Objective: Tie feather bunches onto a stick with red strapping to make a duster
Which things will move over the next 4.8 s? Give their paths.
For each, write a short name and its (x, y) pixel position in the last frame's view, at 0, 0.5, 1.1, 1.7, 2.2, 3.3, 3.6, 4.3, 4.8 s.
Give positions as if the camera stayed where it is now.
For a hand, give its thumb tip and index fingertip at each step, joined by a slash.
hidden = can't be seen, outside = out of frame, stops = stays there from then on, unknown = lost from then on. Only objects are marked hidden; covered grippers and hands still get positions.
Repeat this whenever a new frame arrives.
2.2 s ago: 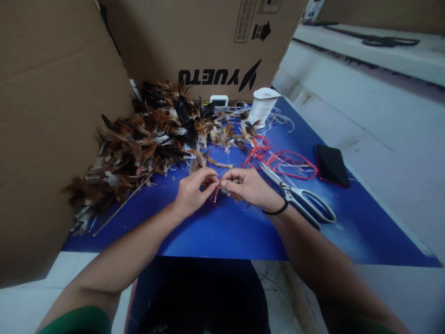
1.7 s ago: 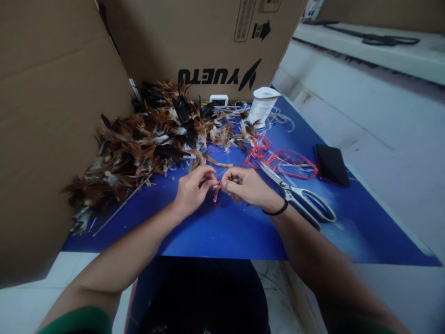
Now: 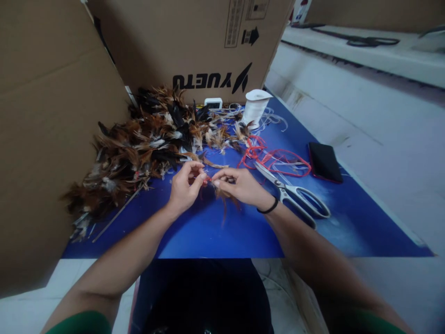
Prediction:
brown feather bunch tied with red strap: (218, 188) (213, 180) (190, 148) (191, 146) (193, 147) (208, 162) (228, 173) (225, 133) (221, 140)
long dark feather: hidden hidden hidden hidden (236, 146) (252, 144) (254, 147) (254, 147) (224, 164)
left hand: (205, 175)/(202, 168) (212, 180)/(208, 185) (195, 162)/(192, 165) (190, 157)/(186, 161) (189, 158)/(188, 162) (205, 168)/(204, 171) (222, 174)/(223, 177) (233, 138)/(231, 145) (236, 172)/(230, 178)
right hand: (215, 183)/(213, 183) (221, 174)/(217, 176) (237, 170)/(234, 169) (246, 155)/(243, 153) (238, 145)/(238, 148) (255, 146)/(257, 138) (258, 146)/(259, 140) (256, 148)/(253, 143) (226, 163)/(222, 160)

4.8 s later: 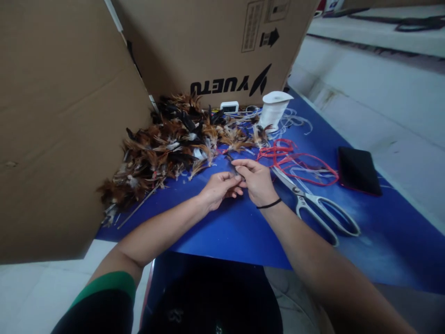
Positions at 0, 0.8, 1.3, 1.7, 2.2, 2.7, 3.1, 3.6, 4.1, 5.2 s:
long dark feather: (234, 168) (263, 188) (258, 191) (264, 194) (268, 200) (279, 208) (274, 205) (274, 195) (266, 193) (261, 192)
left hand: (246, 176)/(240, 182) (230, 199)/(239, 198) (228, 201)/(235, 194) (232, 203)/(240, 195) (232, 207)/(244, 200) (241, 213)/(248, 204) (238, 211)/(245, 202) (238, 204)/(245, 196) (231, 203)/(241, 194) (227, 203)/(239, 195)
right hand: (237, 167)/(233, 163) (193, 177)/(187, 172) (190, 163)/(191, 163) (184, 164)/(181, 165) (177, 173)/(177, 172) (173, 173)/(173, 174) (163, 173)/(153, 173) (182, 160)/(178, 162) (161, 166)/(156, 166) (168, 165)/(158, 163)

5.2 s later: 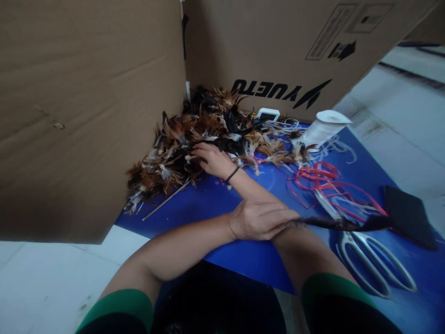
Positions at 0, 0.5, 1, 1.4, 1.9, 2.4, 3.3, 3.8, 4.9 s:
long dark feather: (343, 225) (341, 222) (343, 226) (339, 216) (335, 221) (327, 215) (307, 176) (286, 182) (280, 181)
heap of brown and black feathers: (191, 141) (189, 143) (190, 143) (190, 143) (197, 143) (197, 143) (197, 143) (199, 139) (191, 139)
left hand: (287, 224)/(297, 217) (287, 221)/(297, 215) (289, 225)/(297, 218) (284, 217)/(295, 212) (286, 221)/(294, 216) (287, 219)/(291, 214) (239, 150)/(236, 145) (201, 149)/(209, 143) (174, 105)/(173, 99)
right hand: (202, 161)/(191, 155) (212, 147)/(209, 152) (202, 156)/(197, 156) (194, 153)/(193, 151) (233, 138)/(235, 136) (262, 147)/(259, 143) (290, 182)/(282, 183) (277, 186)/(269, 192) (271, 186)/(264, 194)

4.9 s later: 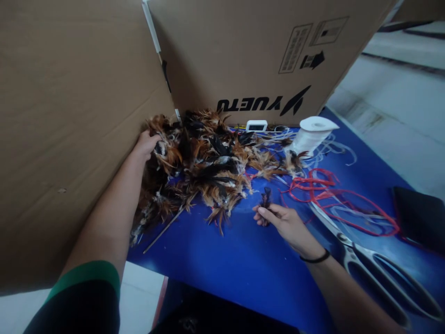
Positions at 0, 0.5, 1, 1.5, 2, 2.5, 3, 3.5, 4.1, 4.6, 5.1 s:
long dark feather: (266, 201) (264, 202) (266, 201) (274, 199) (278, 198) (278, 198) (281, 195) (295, 190) (299, 188) (296, 189) (293, 188)
heap of brown and black feathers: (182, 165) (192, 170) (205, 176) (205, 181) (203, 174) (204, 174) (203, 172) (202, 170) (197, 168) (194, 168) (192, 168)
right hand: (256, 208)/(254, 214) (257, 208)/(254, 214) (258, 208)/(258, 217) (265, 204)/(266, 212) (268, 203)/(269, 212) (267, 202)/(269, 211) (270, 201)/(271, 208) (281, 195)/(281, 200) (286, 194)/(286, 201) (284, 195)/(284, 203) (282, 196)/(282, 203)

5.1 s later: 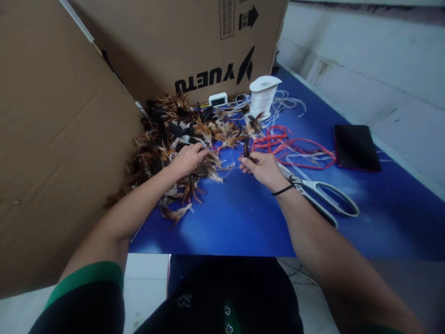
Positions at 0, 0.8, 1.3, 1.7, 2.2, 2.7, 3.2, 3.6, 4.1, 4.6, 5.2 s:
long dark feather: (247, 149) (249, 146) (262, 133) (236, 151) (216, 164) (173, 156) (200, 161) (216, 172) (221, 176) (208, 166) (210, 169)
fluffy tan feather tuft: hidden (222, 144) (238, 170) (238, 170) (238, 170) (238, 170) hidden hidden hidden hidden hidden
small tan feather: hidden hidden (219, 201) (219, 201) (219, 201) (213, 196) (207, 180) (210, 184) (215, 182) (212, 173) (209, 177)
left hand: (199, 158)/(205, 156) (214, 143)/(210, 145) (220, 154)/(220, 153) (232, 174)/(231, 172) (213, 174)/(209, 179) (180, 165)/(179, 168) (195, 174)/(196, 176) (203, 181)/(205, 180) (207, 183)/(208, 182) (202, 179)/(203, 183) (210, 185)/(208, 188)
right hand: (239, 159)/(242, 165) (242, 154)/(243, 161) (255, 143)/(251, 150) (235, 154)/(226, 156) (216, 163)/(212, 164) (215, 197)/(218, 200) (206, 184)/(215, 184) (207, 188)/(218, 189) (210, 189)/(219, 188) (215, 169)/(220, 176) (205, 181)/(217, 185)

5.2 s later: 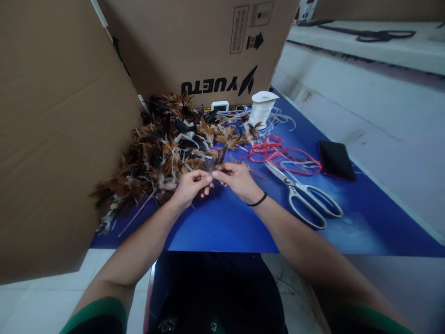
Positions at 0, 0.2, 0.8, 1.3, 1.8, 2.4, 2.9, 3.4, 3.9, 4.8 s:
long dark feather: (217, 162) (217, 162) (181, 144) (177, 144) (171, 142) (175, 143) (183, 145) (180, 145) (174, 142) (149, 136)
small tan feather: (214, 171) (214, 170) (181, 151) (178, 150) (173, 147) (177, 149) (183, 151) (181, 150) (175, 147) (151, 141)
brown and white feather bunch: hidden hidden (194, 174) (194, 174) (189, 175) (211, 167) (211, 168) (219, 164) stops
left hand: (216, 178)/(212, 182) (215, 177)/(211, 183) (187, 159)/(184, 164) (184, 158)/(181, 163) (179, 155)/(177, 161) (182, 156)/(179, 162) (189, 160)/(185, 165) (187, 159)/(183, 165) (181, 156)/(177, 162) (159, 148)/(158, 156)
right hand: (211, 173)/(222, 179) (212, 172)/(219, 178) (220, 176)/(221, 179) (234, 162)/(229, 160) (194, 186)/(189, 185) (213, 160)/(217, 162) (214, 161)/(219, 159) (224, 158)/(224, 149) (185, 204)/(187, 202) (184, 191)/(183, 189)

